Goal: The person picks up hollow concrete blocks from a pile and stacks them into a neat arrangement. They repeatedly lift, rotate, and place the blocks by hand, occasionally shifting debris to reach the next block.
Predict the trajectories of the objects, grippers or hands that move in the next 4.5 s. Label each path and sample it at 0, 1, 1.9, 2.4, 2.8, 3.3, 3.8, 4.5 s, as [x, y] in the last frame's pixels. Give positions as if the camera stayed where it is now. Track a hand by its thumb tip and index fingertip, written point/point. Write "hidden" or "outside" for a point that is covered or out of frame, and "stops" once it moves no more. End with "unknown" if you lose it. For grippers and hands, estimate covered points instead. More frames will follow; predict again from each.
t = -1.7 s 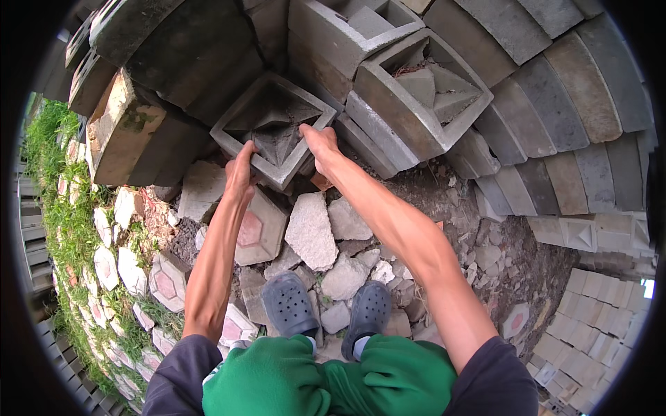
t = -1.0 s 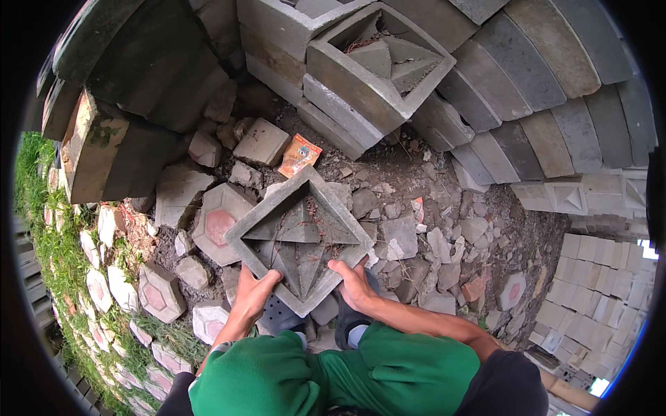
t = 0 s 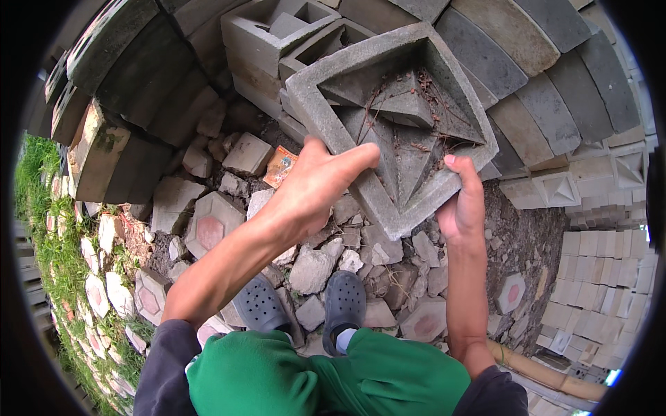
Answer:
square concrete block with star pattern: [393, 125] [367, 65] [359, 42] [362, 29] [360, 17] stops
gray square concrete block with wedge pattern: hidden hidden hidden outside outside outside outside [533, 18]
left hand: [378, 160]/[376, 150] [354, 57]/[293, 71] [329, 29]/[275, 55] [333, 34]/[277, 54] [350, 58]/[324, 83] outside outside [512, 21]/[479, 24]
right hand: [451, 155]/[439, 148] [445, 56]/[417, 52] [425, 32]/[398, 29] [415, 41]/[413, 50] [411, 64]/[393, 85] [577, 47]/[549, 69] [554, 9]/[532, 52] [578, 54]/[543, 68]

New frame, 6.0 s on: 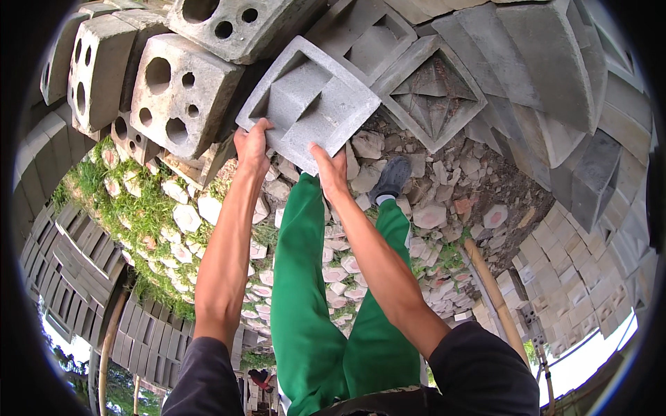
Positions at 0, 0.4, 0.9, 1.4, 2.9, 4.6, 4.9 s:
gray square concrete block with wedge pattern: [308, 102] [305, 110] [322, 81] [328, 67] [371, 31] stops
beige square concrete block with wedge pattern: [536, 133] [536, 133] [536, 133] [536, 133] [536, 133] [401, 166] [381, 63]
left hand: [271, 124]/[264, 117] [266, 129]/[262, 121] [282, 99]/[273, 93] [286, 86]/[277, 82] [544, 124]/[503, 103] [367, 188]/[353, 170] [341, 89]/[332, 83]
right hand: [310, 146]/[327, 131] [305, 153]/[330, 132] [325, 120]/[335, 105] [345, 114]/[318, 110] [550, 157]/[528, 150] [399, 207]/[403, 188] [389, 113]/[402, 91]

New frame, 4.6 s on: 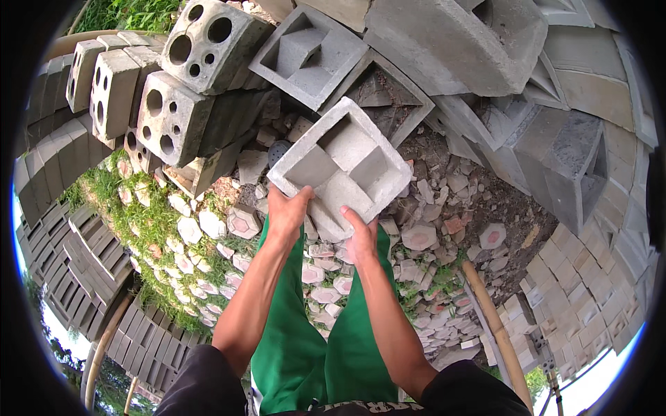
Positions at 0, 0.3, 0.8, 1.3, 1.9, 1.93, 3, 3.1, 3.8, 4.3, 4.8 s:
beige square concrete block with wedge pattern: [340, 168] [310, 78] [307, 46] stops
gray wedge-pattern concrete block with dry twigs: [489, 116] [489, 116] [489, 116] [489, 116] [492, 98] [492, 99] [490, 107] [488, 106] [454, 150] [353, 173] [288, 39]
left hand: [309, 189]/[299, 174] [281, 105]/[278, 101] [277, 67]/[276, 66] [267, 71]/[276, 79] [468, 97]/[447, 95] [467, 99]/[448, 96] [464, 106]/[454, 108] [464, 102]/[453, 105] [421, 169]/[402, 159] [315, 213]/[304, 204] [258, 77]/[253, 83]
right hand: [344, 209]/[356, 193] [319, 120]/[340, 101] [315, 78]/[344, 65] [394, 85]/[376, 87] [487, 118]/[472, 123] [486, 116]/[472, 122] [477, 127]/[470, 126] [481, 124]/[473, 123] [450, 191]/[449, 180] [349, 231]/[358, 211] [296, 104]/[319, 90]

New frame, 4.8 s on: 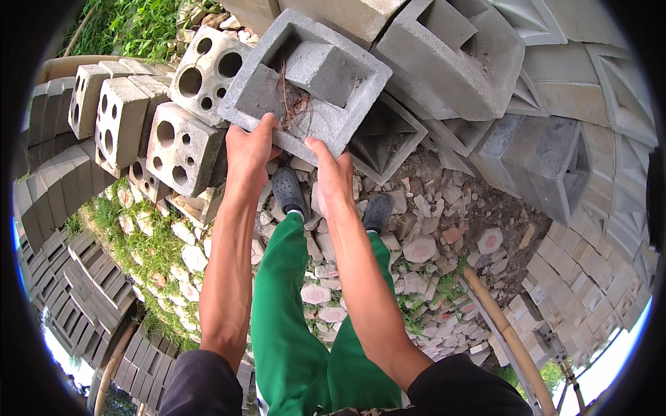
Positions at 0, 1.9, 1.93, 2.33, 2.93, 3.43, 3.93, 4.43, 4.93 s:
light gray square concrete block with wedge pattern: [458, 133] [458, 133] [458, 133] [466, 121] [465, 125] [471, 131] [470, 135] [470, 138] [482, 146]
left hand: [275, 117]/[269, 123] [435, 132]/[426, 137] [436, 122]/[428, 128] [432, 112]/[431, 113] [432, 119]/[424, 120] [442, 119]/[433, 123] [440, 120]/[431, 123] [448, 121]/[424, 129] [458, 114]/[445, 123]
right hand: [310, 141]/[327, 127] [454, 134]/[444, 141] [453, 133]/[443, 139] [447, 131]/[444, 135] [446, 136]/[442, 139] [458, 137]/[450, 139] [464, 142]/[449, 140] [471, 144]/[454, 143] [484, 154]/[456, 149]

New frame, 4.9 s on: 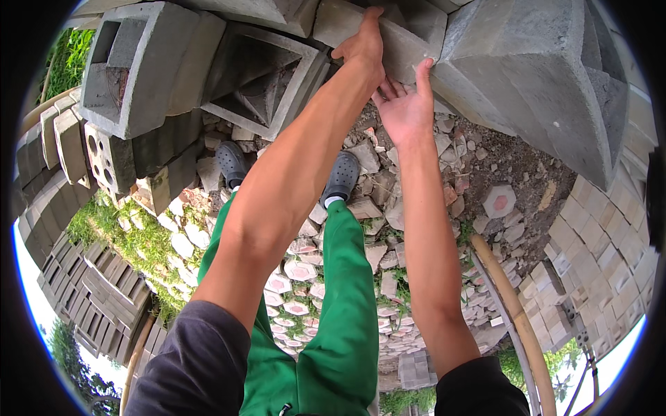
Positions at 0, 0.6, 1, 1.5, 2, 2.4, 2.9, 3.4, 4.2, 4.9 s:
light gray square concrete block with wedge pattern: [385, 36] [378, 39] [363, 54] [323, 146] [273, 249] [265, 191] [232, 124] [228, 112] [222, 107] [217, 113]
left hand: [376, 18]/[372, 40] [375, 16]/[369, 36] [368, 35]/[339, 81] [306, 175]/[306, 191] [268, 273]/[264, 286] [250, 207]/[249, 217] [223, 144]/[226, 144] [215, 133]/[220, 132] [211, 122]/[205, 130] [204, 120]/[193, 133]
right hand: [427, 63]/[398, 72] [417, 31]/[398, 44] [412, 59]/[388, 74] [367, 208]/[363, 196] [301, 249]/[303, 254] [286, 206]/[295, 202] [245, 136]/[253, 126] [241, 128]/[251, 116] [233, 118]/[251, 110] [253, 147]/[275, 152]

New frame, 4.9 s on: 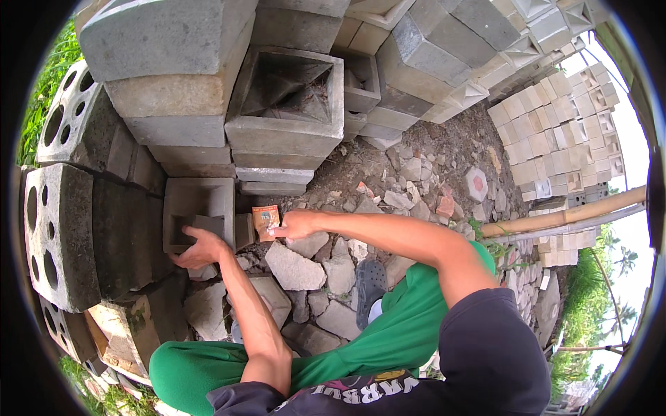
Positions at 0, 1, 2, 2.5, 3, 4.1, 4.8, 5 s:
square concrete block with star pattern: [289, 96] [303, 97] [337, 108] [405, 208] [374, 199] [337, 158] [352, 152] [352, 152]
left hand: [184, 228]/[171, 253] [245, 106]/[249, 107] [300, 130]/[280, 133] [396, 234]/[363, 231] [369, 222]/[336, 225] [339, 181]/[309, 196] [260, 130]/[216, 156] [254, 134]/[213, 159]
right hand: [268, 235]/[291, 241] [333, 78]/[320, 100] [339, 122]/[354, 101] [421, 226]/[430, 212] [391, 212]/[398, 202] [350, 160]/[363, 147] [298, 132]/[325, 103] [302, 133]/[320, 104]

